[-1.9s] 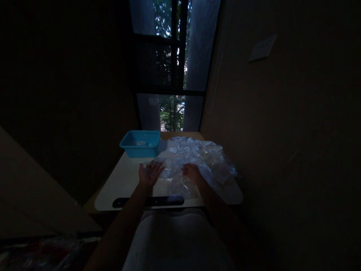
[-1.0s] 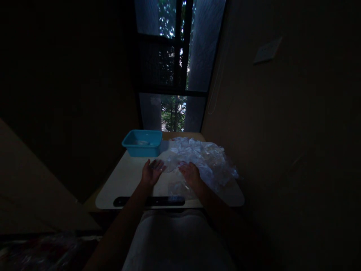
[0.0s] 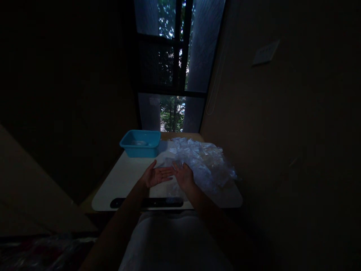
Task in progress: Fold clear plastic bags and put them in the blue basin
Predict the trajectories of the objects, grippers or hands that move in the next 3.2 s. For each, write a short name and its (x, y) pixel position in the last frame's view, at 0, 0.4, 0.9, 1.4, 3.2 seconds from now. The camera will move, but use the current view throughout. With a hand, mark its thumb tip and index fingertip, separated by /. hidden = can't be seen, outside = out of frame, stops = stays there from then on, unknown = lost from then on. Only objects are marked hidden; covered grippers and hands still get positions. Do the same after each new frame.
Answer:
left hand: (157, 161)/(169, 166) (160, 165)/(165, 162) (161, 167)/(168, 167) (160, 166)/(168, 166) (162, 169)/(168, 167)
right hand: (182, 164)/(182, 164) (174, 172)/(173, 175) (184, 166)/(182, 168) (183, 171)/(181, 171) (191, 162)/(189, 160)

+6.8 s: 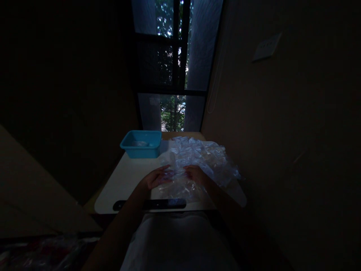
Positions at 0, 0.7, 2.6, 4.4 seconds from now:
clear plastic bag: (178, 185) (179, 183) (180, 182) (176, 176)
left hand: (165, 174)/(170, 165) (165, 171)/(169, 166) (167, 167)/(168, 168) (164, 156)/(163, 160)
right hand: (186, 170)/(184, 169) (187, 171)/(184, 167) (184, 164)/(182, 166) (184, 159)/(184, 160)

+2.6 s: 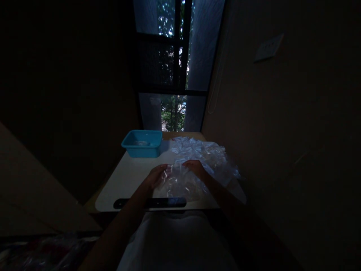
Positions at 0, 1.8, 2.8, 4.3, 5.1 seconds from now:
clear plastic bag: (180, 181) (177, 176) (177, 175) (178, 177) (180, 169)
left hand: (168, 167)/(169, 167) (164, 155)/(164, 159) (168, 157)/(166, 159) (166, 159)/(166, 158) (165, 159)/(171, 161)
right hand: (185, 164)/(183, 166) (185, 158)/(184, 160) (183, 162)/(184, 160) (179, 161)/(181, 163) (184, 152)/(185, 155)

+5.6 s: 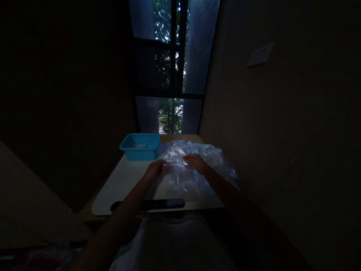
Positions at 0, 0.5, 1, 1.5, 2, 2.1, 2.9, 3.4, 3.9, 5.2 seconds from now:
clear plastic bag: (179, 174) (178, 176) (181, 176) (179, 176) (178, 177) (178, 179) (178, 183) stops
right hand: (183, 158)/(185, 160) (182, 162)/(184, 163) (186, 162)/(187, 163) (183, 165)/(184, 166) (182, 165)/(186, 169) (182, 167)/(185, 170) (181, 171)/(185, 173) (182, 175)/(183, 170) (182, 170)/(184, 172) (185, 171)/(182, 170)

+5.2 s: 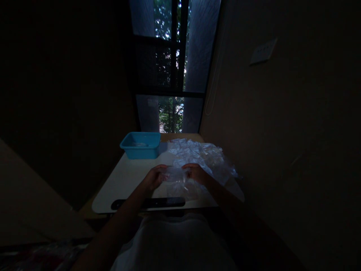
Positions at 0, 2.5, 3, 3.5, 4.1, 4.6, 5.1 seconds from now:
left hand: (165, 171)/(166, 167) (172, 173)/(167, 166) (169, 174)/(167, 166) (166, 170)/(163, 163) (175, 175)/(173, 176) (176, 168)/(175, 171) (172, 163)/(171, 165)
right hand: (185, 169)/(183, 168) (183, 171)/(187, 172) (184, 174)/(189, 173) (185, 176)/(188, 173) (184, 169)/(182, 163) (181, 162)/(181, 161) (182, 167)/(182, 170)

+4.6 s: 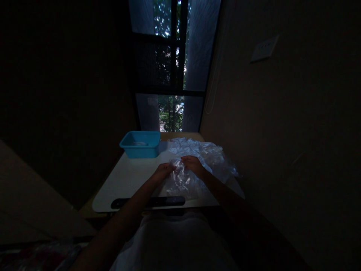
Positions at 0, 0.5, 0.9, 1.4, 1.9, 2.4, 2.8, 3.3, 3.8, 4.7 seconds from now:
left hand: (176, 167)/(175, 171) (172, 162)/(171, 164) (172, 161)/(171, 163) (175, 163)/(173, 163) (175, 162)/(172, 164) (172, 160)/(171, 162) (170, 161)/(169, 161) (168, 158)/(168, 162) (167, 160)/(167, 160) (173, 159)/(170, 158)
right hand: (181, 161)/(181, 160) (182, 166)/(182, 169) (180, 169)/(182, 171) (178, 174)/(180, 168) (178, 173)/(180, 175) (176, 173)/(179, 178) (179, 173)/(182, 177) (182, 165)/(185, 174) (181, 170)/(182, 172) (181, 161)/(182, 163)

